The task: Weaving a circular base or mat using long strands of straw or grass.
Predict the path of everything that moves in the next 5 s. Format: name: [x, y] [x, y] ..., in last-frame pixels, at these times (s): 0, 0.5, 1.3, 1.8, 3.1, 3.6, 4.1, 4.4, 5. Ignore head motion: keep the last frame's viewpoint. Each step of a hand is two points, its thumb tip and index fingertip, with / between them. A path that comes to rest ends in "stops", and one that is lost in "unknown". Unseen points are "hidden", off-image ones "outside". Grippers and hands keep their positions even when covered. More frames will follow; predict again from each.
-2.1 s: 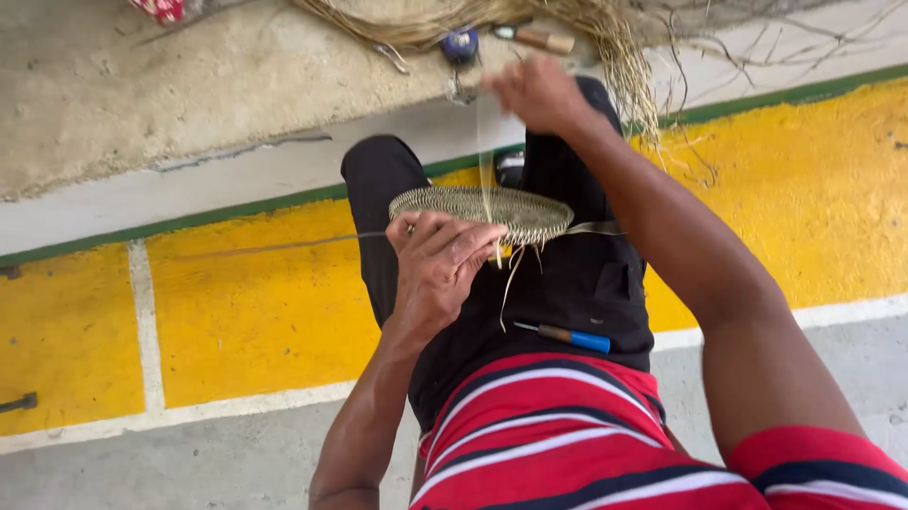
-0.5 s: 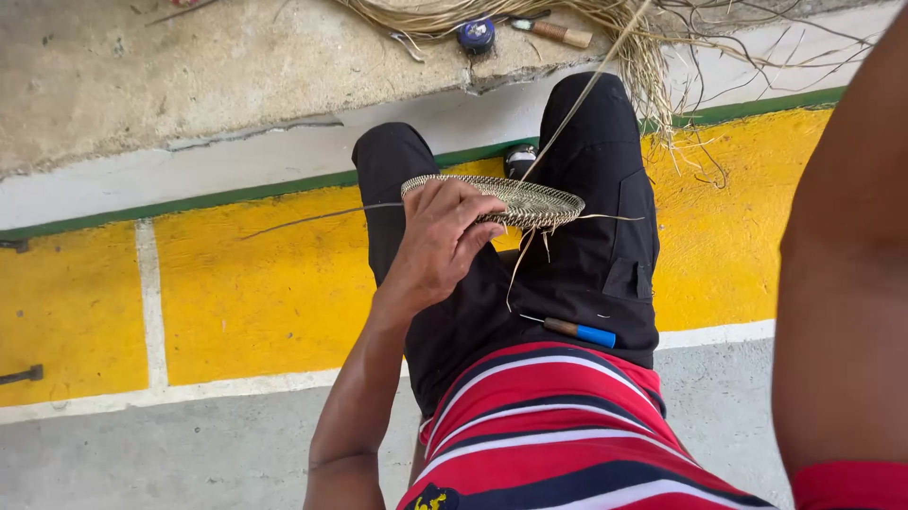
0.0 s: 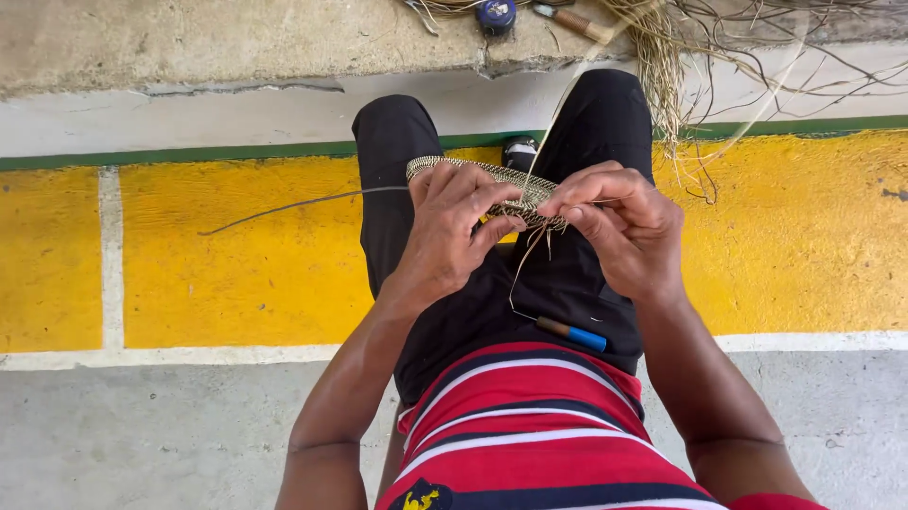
long pale straw strand: [610, 31] [559, 26] [442, 85] [584, 81] [512, 60] [514, 60] [514, 81] [493, 80] [597, 487]
left hand: [524, 230]/[518, 195] [524, 239]/[519, 199] [513, 242]/[513, 210] [517, 246]/[511, 217] [512, 252]/[500, 219] [510, 255]/[503, 221] [512, 253]/[506, 223] [510, 261]/[503, 232] [504, 272]/[497, 253]
right hand: [570, 211]/[576, 200] [575, 191]/[580, 179] [546, 227]/[539, 223] [573, 250]/[568, 241] [521, 240]/[527, 233] [520, 246]/[524, 240] [521, 251]/[526, 244] [526, 251]/[529, 241] [514, 252]/[507, 247]

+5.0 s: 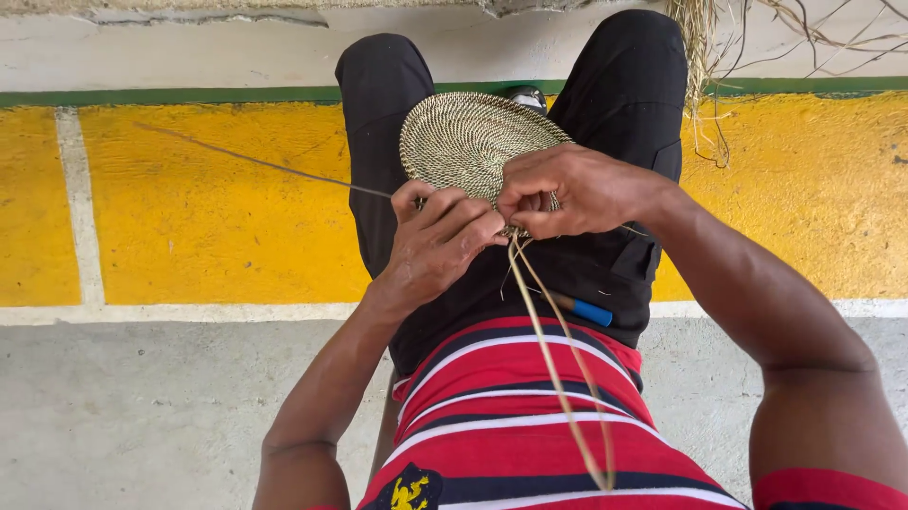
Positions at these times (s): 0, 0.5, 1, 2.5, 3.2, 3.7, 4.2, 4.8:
long pale straw strand: [596, 468] outside [672, 58] outside [705, 305] [641, 267] [631, 249] [534, 87]
left hand: [505, 242]/[498, 223] [506, 217]/[495, 190] [502, 223]/[496, 202] [501, 205]/[518, 190] [504, 206]/[529, 182] [506, 212]/[535, 190] [514, 202]/[537, 178] [513, 204]/[540, 182]
right hand: [516, 220]/[509, 214] [544, 198]/[538, 180] [529, 202]/[542, 194] [513, 151]/[508, 148] [569, 152]/[557, 150] [511, 110]/[525, 117] [508, 139]/[519, 154] [518, 138]/[520, 152]

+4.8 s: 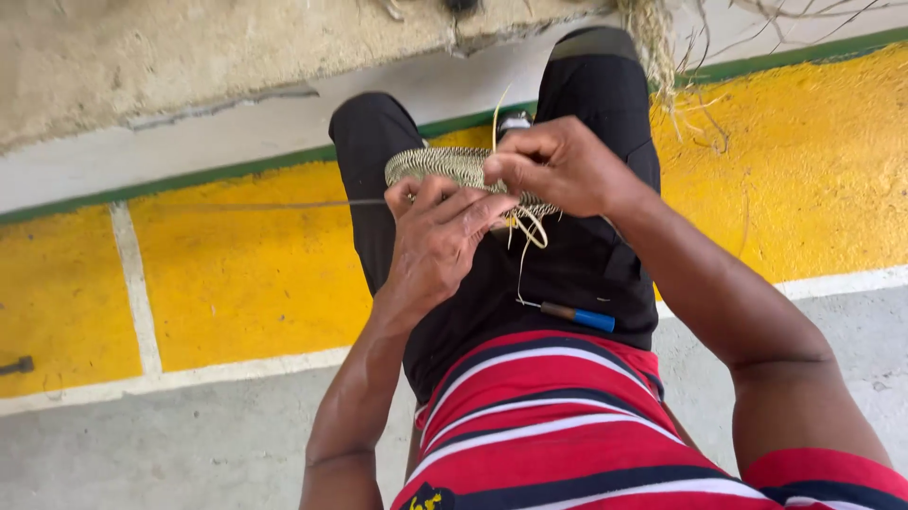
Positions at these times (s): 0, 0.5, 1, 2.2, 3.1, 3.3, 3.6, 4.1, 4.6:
round woven straw mat: [480, 181] [475, 168] [469, 170] [465, 178] [467, 177] [472, 177] [464, 178] [478, 201] [473, 189]
long pale straw strand: [497, 113] [459, 91] hidden [481, 29] [512, 28] outside [550, 83] [626, 324] [671, 285]
left hand: [494, 220]/[513, 196] [488, 209]/[502, 180] [494, 199]/[478, 162] [492, 221]/[480, 191] [488, 220]/[481, 198] [491, 226]/[490, 203] [485, 221]/[493, 199] [494, 242]/[519, 217] [484, 240]/[501, 222]
right hand: [489, 160]/[497, 172] outside unknown

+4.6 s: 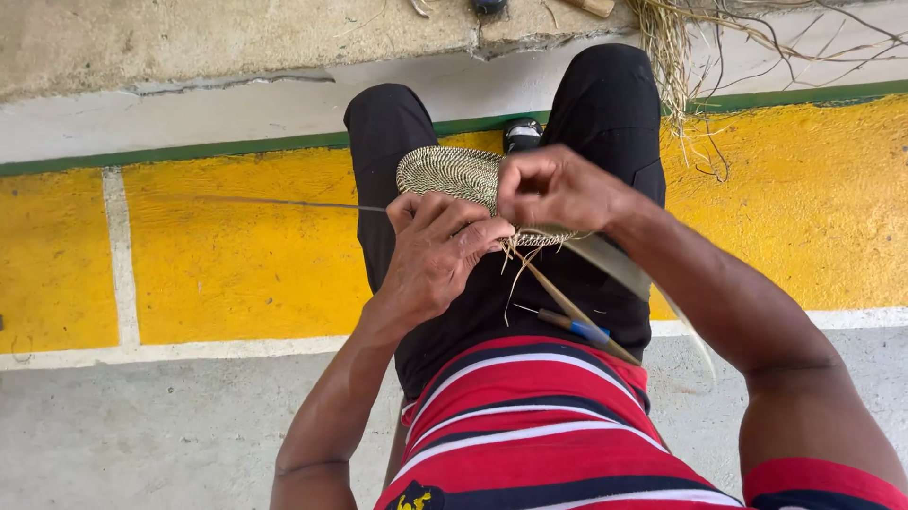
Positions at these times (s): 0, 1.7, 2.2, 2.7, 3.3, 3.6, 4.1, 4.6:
long pale straw strand: [674, 312] [495, 95] outside [438, 95] [477, 25] [476, 23] [551, 55] [596, 79]
left hand: [495, 248]/[515, 231] [512, 230]/[517, 201] [516, 219]/[498, 180] [509, 214]/[508, 175] [511, 221]/[494, 190] [510, 223]/[493, 189] [505, 232]/[493, 202] [507, 244]/[502, 217]
right hand: [513, 196]/[508, 195] [470, 2]/[475, 8] [719, 138]/[650, 143] [630, 267]/[608, 267] [530, 211]/[534, 200] [523, 208]/[526, 197] [517, 232]/[513, 217] [503, 175]/[509, 196]

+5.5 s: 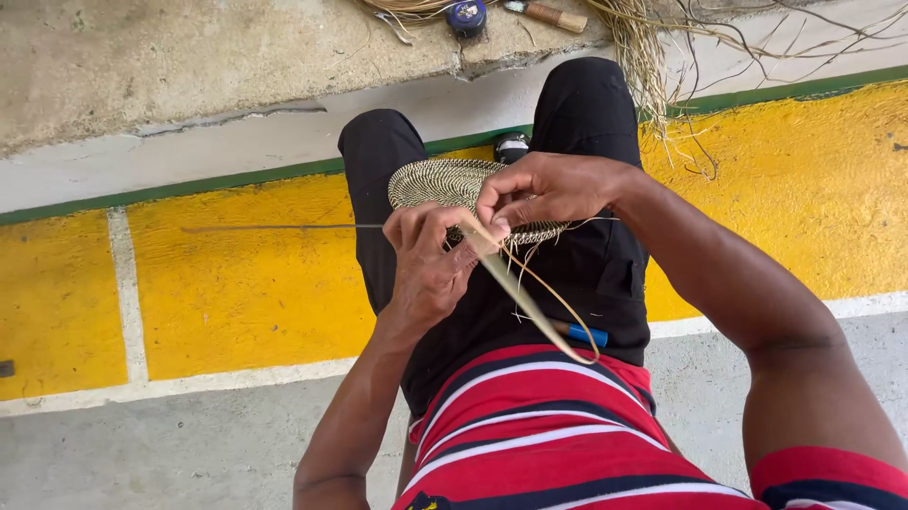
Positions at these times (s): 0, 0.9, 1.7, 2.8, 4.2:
round woven straw mat: [480, 201] [484, 206] [483, 192] [476, 191] [468, 179]
long pale straw strand: [560, 340] [502, 157] [474, 102] [478, 30] [532, 24]
left hand: [491, 247]/[508, 228] [504, 246]/[517, 229] [495, 225]/[507, 206] [484, 222]/[480, 203] [492, 222]/[484, 195]
right hand: [499, 228]/[486, 226] [504, 89]/[510, 96] [475, 136]/[490, 176] [560, 94]/[544, 64] [507, 217]/[513, 205]

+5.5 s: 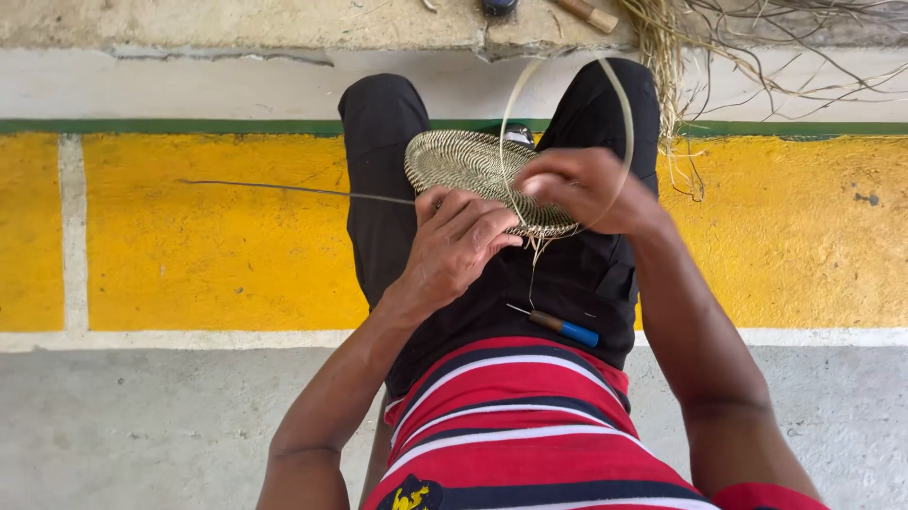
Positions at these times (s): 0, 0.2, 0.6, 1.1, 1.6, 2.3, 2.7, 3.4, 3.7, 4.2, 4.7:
long pale straw strand: [610, 71] [585, 95] [764, 165] [703, 336] [543, 133] [574, 122] [500, 123] [477, 102] [464, 91] [621, 32] [575, 26]
left hand: [519, 242]/[515, 215] [518, 238]/[519, 213] [520, 246]/[537, 224] [522, 254]/[540, 233] [522, 248]/[533, 227] [529, 236]/[541, 216] [526, 234]/[537, 215] [523, 222]/[519, 189] [503, 220]/[514, 196] [501, 213]/[514, 192] [493, 213]/[518, 181]
right hand: [539, 183]/[531, 174] [524, 182]/[540, 198] [571, 211]/[567, 214] [523, 226]/[510, 229] [526, 180]/[513, 198] [533, 174]/[545, 199] [493, 12]/[516, 41] unknown

